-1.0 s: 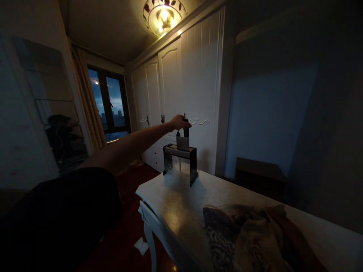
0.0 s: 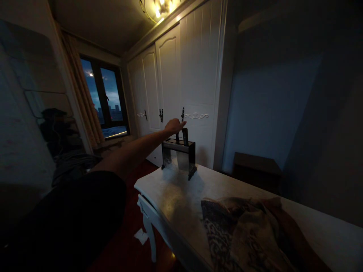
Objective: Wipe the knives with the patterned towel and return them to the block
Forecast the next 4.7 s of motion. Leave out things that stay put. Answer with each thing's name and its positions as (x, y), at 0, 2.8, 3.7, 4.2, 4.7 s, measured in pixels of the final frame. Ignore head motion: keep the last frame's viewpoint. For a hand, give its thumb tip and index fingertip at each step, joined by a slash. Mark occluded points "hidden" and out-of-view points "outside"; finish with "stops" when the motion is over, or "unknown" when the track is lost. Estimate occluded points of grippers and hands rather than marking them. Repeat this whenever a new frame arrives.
black-handled honing steel: (178, 150) (254, 186) (292, 213) (289, 217) (270, 208)
brown and cream patterned towel: hidden hidden (260, 259) (264, 266) (268, 264)
left hand: (186, 124)/(181, 128) (238, 180)/(233, 177) (260, 205)/(256, 211) (262, 213)/(267, 215) (246, 204)/(250, 202)

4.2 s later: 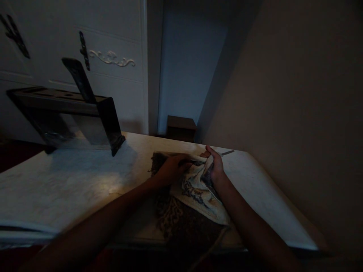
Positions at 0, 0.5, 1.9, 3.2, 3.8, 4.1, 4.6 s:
black-handled honing steel: (204, 159) (194, 157) (193, 150) (188, 148) (184, 151) (184, 150) (194, 152)
left hand: (191, 165)/(193, 165) (179, 161)/(181, 158) (174, 153)/(174, 156) (171, 153)/(170, 158) (171, 152)/(170, 159) (172, 152)/(171, 159) (182, 155)/(177, 163)
right hand: (206, 146)/(213, 158) (216, 146)/(221, 157) (207, 148)/(199, 147) (205, 149)/(194, 149) (195, 156)/(189, 155) (195, 153)/(191, 153) (203, 147)/(194, 149)

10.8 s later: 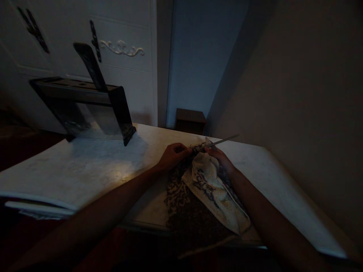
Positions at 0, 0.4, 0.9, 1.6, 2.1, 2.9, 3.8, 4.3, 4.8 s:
right hand: (204, 149)/(202, 148) (206, 148)/(202, 147) (207, 148)/(203, 147) (206, 148)/(202, 147) (206, 148)/(202, 147) (206, 148)/(202, 147) (206, 148)/(202, 147) (206, 148)/(202, 146) (213, 144)/(208, 143)

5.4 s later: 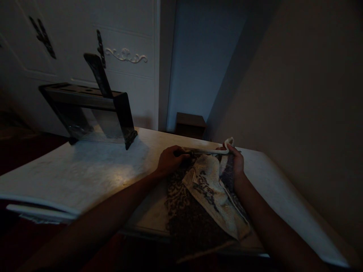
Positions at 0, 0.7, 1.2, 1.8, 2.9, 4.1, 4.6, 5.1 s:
black-handled honing steel: (204, 152) (209, 153) (208, 148) (212, 151) (214, 154) stops
brown and cream patterned towel: (205, 198) (210, 188) (208, 189) (206, 196) stops
left hand: (188, 155)/(186, 153) (189, 153)/(185, 155) (191, 151)/(187, 157) (192, 152)/(189, 159) stops
right hand: (226, 145)/(226, 148) (243, 147)/(240, 146) (237, 142)/(227, 140) (215, 149)/(210, 147) (211, 151)/(208, 148) stops

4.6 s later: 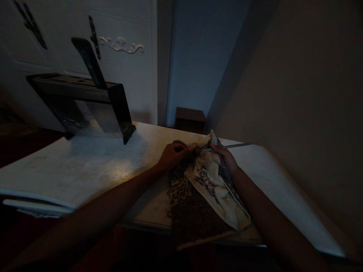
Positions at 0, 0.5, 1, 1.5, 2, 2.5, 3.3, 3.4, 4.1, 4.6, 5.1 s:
left hand: (193, 149)/(189, 154) (193, 148)/(189, 155) (194, 149)/(189, 155) (193, 148)/(188, 156) (194, 147)/(188, 157) (196, 151)/(193, 154) (189, 150)/(188, 146) (190, 150)/(188, 146) (192, 151)/(190, 150) (192, 151)/(190, 151) (187, 153)/(188, 148)
right hand: (209, 145)/(205, 142) (209, 145)/(205, 142) (209, 145)/(205, 143) (211, 145)/(207, 145) (208, 149)/(204, 147) (207, 152)/(204, 149) stops

